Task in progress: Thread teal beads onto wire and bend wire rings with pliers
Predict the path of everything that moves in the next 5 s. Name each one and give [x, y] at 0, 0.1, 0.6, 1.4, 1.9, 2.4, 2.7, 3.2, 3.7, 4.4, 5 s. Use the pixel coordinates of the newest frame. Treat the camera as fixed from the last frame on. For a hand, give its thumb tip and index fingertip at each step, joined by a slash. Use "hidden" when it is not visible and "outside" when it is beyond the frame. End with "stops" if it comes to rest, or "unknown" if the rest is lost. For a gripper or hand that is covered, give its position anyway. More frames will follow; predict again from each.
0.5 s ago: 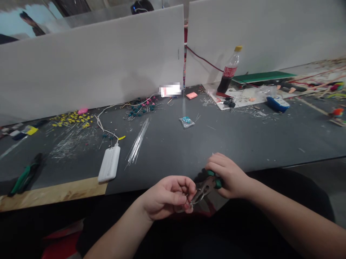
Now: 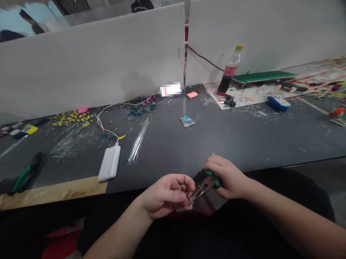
green-handled needle-nose pliers: [206, 185] [206, 185] [207, 184] [204, 175] [204, 173] [207, 174] [207, 175] [206, 175] [204, 174] [206, 184] [206, 184]
silver wire ring: [189, 196] [189, 196] [192, 191] [178, 172] [180, 173] [184, 177] [185, 177] [184, 176] [181, 171] [191, 188] [190, 183]
left hand: [188, 198]/[193, 191] [188, 198]/[194, 191] [188, 197]/[192, 188] [178, 176]/[183, 179] [179, 180]/[184, 180] [183, 184]/[187, 187] [186, 185]/[186, 188] [181, 183]/[186, 183] [175, 178]/[183, 177] [188, 199]/[185, 194] [188, 195]/[185, 191]
right hand: [214, 181]/[210, 179] [214, 181]/[210, 179] [214, 181]/[213, 180] [217, 180]/[210, 174] [216, 179]/[210, 172] [218, 177]/[212, 171] [219, 177]/[212, 172] [217, 179]/[214, 175] [214, 181]/[213, 177] [215, 182]/[209, 178] [215, 186]/[212, 183]

